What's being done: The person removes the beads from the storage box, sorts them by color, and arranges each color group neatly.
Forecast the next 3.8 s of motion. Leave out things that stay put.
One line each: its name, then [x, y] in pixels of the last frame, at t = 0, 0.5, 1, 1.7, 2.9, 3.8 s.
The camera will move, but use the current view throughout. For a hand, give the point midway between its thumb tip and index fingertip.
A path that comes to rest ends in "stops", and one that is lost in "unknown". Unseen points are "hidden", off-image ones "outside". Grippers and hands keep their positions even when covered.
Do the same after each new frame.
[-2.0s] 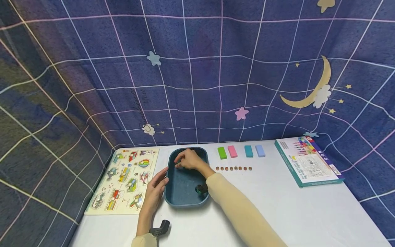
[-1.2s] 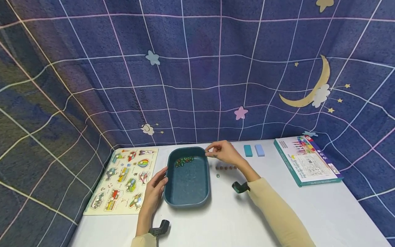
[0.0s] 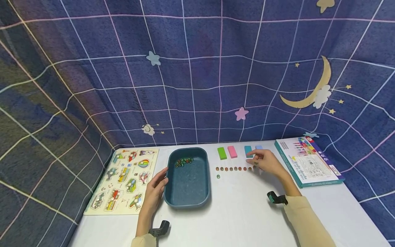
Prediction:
red glass bead: hidden hidden hidden [231, 151] [259, 169] hidden
right hand: [242, 158] [180, 151] [172, 168] [225, 154] [254, 168] [252, 168]

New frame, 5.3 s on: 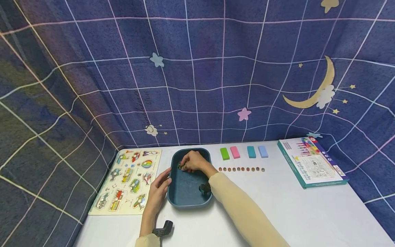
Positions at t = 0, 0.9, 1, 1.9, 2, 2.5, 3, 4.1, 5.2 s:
green glass bead: [181, 167] [220, 161] [224, 167] [226, 177] stops
right hand: [178, 168] [216, 162] [221, 167] [211, 163] [202, 159] [175, 165] [174, 169] [263, 169] [231, 147]

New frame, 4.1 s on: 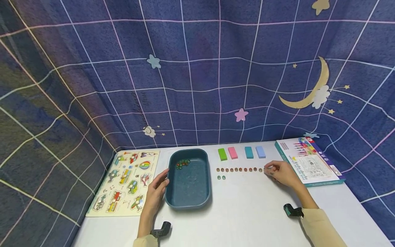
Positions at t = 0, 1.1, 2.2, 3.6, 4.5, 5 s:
right hand: [260, 169] [228, 147] [176, 166] [224, 177] [171, 165] [174, 169]

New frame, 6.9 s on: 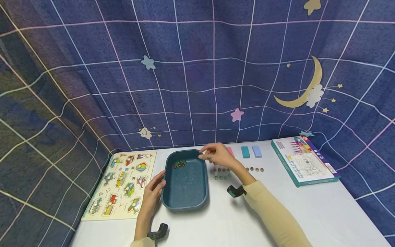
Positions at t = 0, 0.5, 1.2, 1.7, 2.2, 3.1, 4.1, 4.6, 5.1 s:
red glass bead: hidden hidden hidden [203, 155] [264, 167] hidden [267, 170] stops
red glass bead: hidden hidden hidden hidden hidden hidden hidden [177, 164] [230, 155]
right hand: [196, 155] [169, 164] [169, 168] [200, 156] [257, 165] [251, 160] [173, 167] [173, 163] [225, 155]

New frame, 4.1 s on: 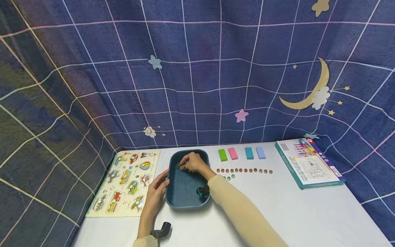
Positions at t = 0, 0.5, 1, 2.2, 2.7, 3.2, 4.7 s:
red glass bead: hidden [181, 163] [234, 155] [276, 172] stops
right hand: [176, 166] [177, 163] [229, 156] [271, 170] [233, 146] [176, 159] [236, 176]

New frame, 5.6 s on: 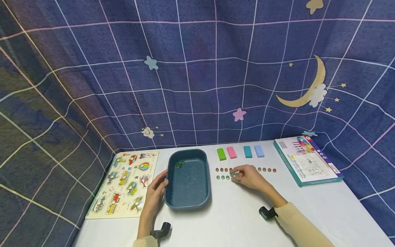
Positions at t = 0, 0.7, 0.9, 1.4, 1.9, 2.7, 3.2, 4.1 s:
green glass bead: hidden hidden hidden hidden hidden [198, 154] [241, 175] [241, 176]
right hand: [227, 176] [228, 177] [228, 176] [200, 155] [172, 165] [193, 156] [236, 174] [228, 168]

